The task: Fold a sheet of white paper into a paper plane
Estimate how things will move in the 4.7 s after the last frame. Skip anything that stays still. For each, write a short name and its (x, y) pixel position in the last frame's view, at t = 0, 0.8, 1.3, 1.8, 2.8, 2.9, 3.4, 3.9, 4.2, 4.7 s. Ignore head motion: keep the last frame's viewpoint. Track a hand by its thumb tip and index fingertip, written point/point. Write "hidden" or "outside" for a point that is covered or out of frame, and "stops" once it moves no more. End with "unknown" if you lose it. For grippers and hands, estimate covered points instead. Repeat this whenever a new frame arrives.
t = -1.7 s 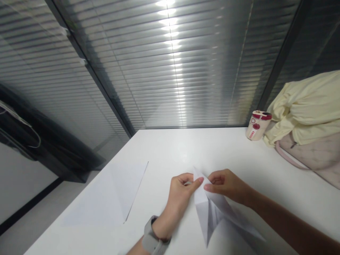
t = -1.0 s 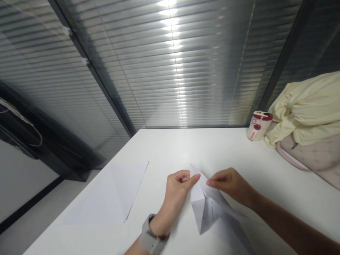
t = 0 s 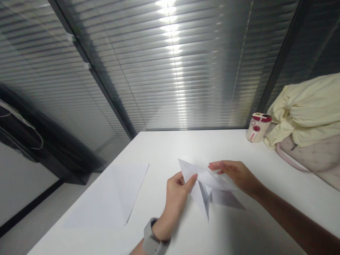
folded white paper: (206, 186) (209, 182) (228, 217) (229, 214) (221, 214) (221, 214) (221, 212) (223, 214) (216, 214) (214, 212)
left hand: (199, 175)/(197, 174) (188, 171)/(189, 182) (209, 185)/(219, 192) (220, 198)/(213, 204) (206, 180)/(221, 196) (201, 177)/(224, 197) (218, 197)/(222, 196) (216, 189)/(207, 201) (209, 181)/(200, 198) (209, 181)/(201, 192)
right hand: (219, 162)/(210, 168) (222, 167)/(219, 165) (221, 177)/(219, 182) (210, 174)/(206, 177) (210, 196)/(211, 182) (212, 196)/(211, 186) (208, 182)/(208, 182) (204, 182)/(214, 185) (207, 181)/(208, 183) (205, 181)/(209, 184)

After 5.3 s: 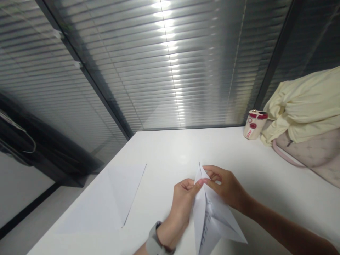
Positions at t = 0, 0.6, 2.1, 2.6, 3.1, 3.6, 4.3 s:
folded white paper: (211, 211) (215, 219) (219, 224) (218, 223) (218, 224) (217, 224) (220, 226)
left hand: (205, 180)/(196, 193) (212, 186)/(209, 194) (212, 188)/(209, 199) (217, 190)/(208, 201) (217, 190)/(207, 201) (217, 191)/(208, 201) (218, 191)/(209, 205)
right hand: (204, 180)/(200, 172) (203, 175)/(211, 183) (207, 171)/(203, 174) (212, 160)/(206, 166) (210, 166)/(206, 174) (205, 172)/(205, 179) (204, 177)/(219, 185)

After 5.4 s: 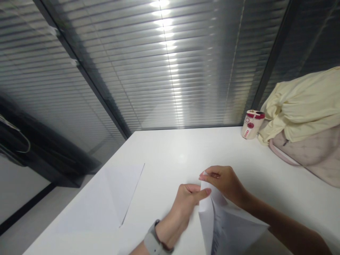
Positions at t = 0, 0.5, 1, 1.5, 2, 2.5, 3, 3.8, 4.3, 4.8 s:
folded white paper: (222, 222) (221, 222) (221, 223) (219, 214) (217, 213) (218, 211) (215, 208) (210, 202) (213, 203) (216, 199)
left hand: (214, 189)/(200, 204) (214, 191)/(198, 205) (213, 191)/(208, 199) (209, 185)/(204, 199) (202, 180)/(203, 187) (204, 180)/(203, 188) (206, 183)/(201, 189) (204, 182)/(201, 188) (202, 179)/(201, 192) (204, 186)/(202, 191)
right hand: (202, 176)/(204, 181) (200, 182)/(204, 188) (199, 184)/(207, 190) (202, 178)/(207, 183) (202, 179)/(211, 184) (204, 175)/(212, 180) (204, 177)/(200, 172) (203, 187)/(203, 187) (204, 186)/(203, 187) (207, 181)/(207, 181)

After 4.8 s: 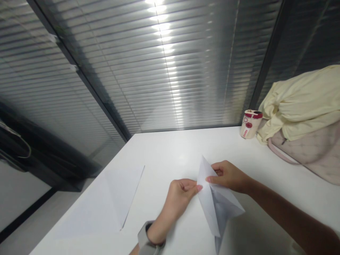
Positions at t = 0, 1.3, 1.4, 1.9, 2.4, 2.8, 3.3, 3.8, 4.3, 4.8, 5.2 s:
folded white paper: (216, 200) (204, 173) (212, 178) (208, 180) (206, 187) (204, 193) (203, 189) (206, 187) (206, 191) (209, 195) (203, 203)
left hand: (204, 187)/(202, 192) (190, 174)/(194, 180) (193, 177)/(195, 180) (199, 182)/(196, 191) (201, 184)/(192, 195) (200, 183)/(197, 199) (198, 181)/(194, 178) (197, 186)/(194, 175) (201, 183)/(202, 187) (202, 186)/(206, 192) (201, 184)/(199, 175)
right hand: (207, 182)/(206, 182) (219, 176)/(207, 168) (217, 182)/(204, 169) (212, 187)/(201, 182) (213, 193)/(200, 185) (210, 196)/(203, 190) (210, 192)/(200, 182) (206, 176)/(205, 172) (204, 181)/(201, 184) (205, 177)/(204, 184) (206, 179)/(201, 178)

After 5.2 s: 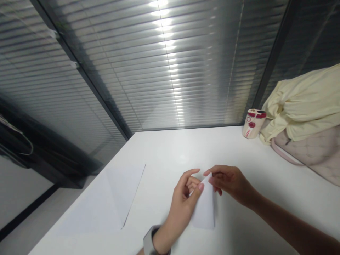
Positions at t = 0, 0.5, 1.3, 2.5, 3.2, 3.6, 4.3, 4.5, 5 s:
folded white paper: (205, 203) (203, 215) (201, 214) (204, 202) (203, 180) (201, 178) (201, 182) (202, 176) (196, 181)
left hand: (203, 184)/(201, 175) (210, 190)/(207, 198) (207, 186)/(207, 194) (205, 187)/(205, 187) (202, 182)/(196, 170) (203, 184)/(197, 175) (205, 184)/(194, 170) (202, 180)/(196, 175) (189, 171)/(188, 185)
right hand: (208, 179)/(203, 178) (209, 189)/(207, 190) (203, 183)/(205, 187) (216, 208)/(210, 201) (211, 176)/(204, 169) (215, 176)/(210, 176) (211, 180)/(208, 179) (207, 179)/(209, 179) (200, 191)/(207, 201)

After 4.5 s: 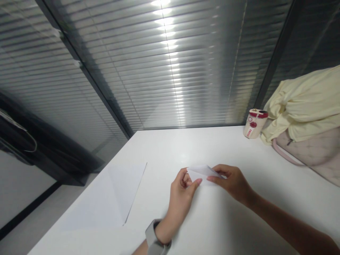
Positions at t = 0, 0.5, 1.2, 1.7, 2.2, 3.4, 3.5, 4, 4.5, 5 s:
folded white paper: (203, 175) (197, 179) (201, 179) (199, 182) (201, 183) (204, 182) (203, 181) (206, 179) (203, 175) (203, 176)
left hand: (203, 179)/(197, 174) (190, 170)/(189, 183) (201, 179)/(197, 178) (199, 175)/(197, 183) (199, 176)/(194, 189) (206, 182)/(201, 189) (205, 181)/(201, 190) (209, 187)/(209, 190) (204, 178)/(211, 178) (209, 185)/(216, 180)
right hand: (208, 177)/(209, 178) (201, 189)/(207, 199) (217, 165)/(214, 164) (215, 172)/(216, 172) (216, 168)/(216, 172) (217, 163)/(216, 163) (215, 165)/(214, 163) (219, 160)/(217, 161) (212, 168)/(211, 153) (213, 172)/(207, 159)

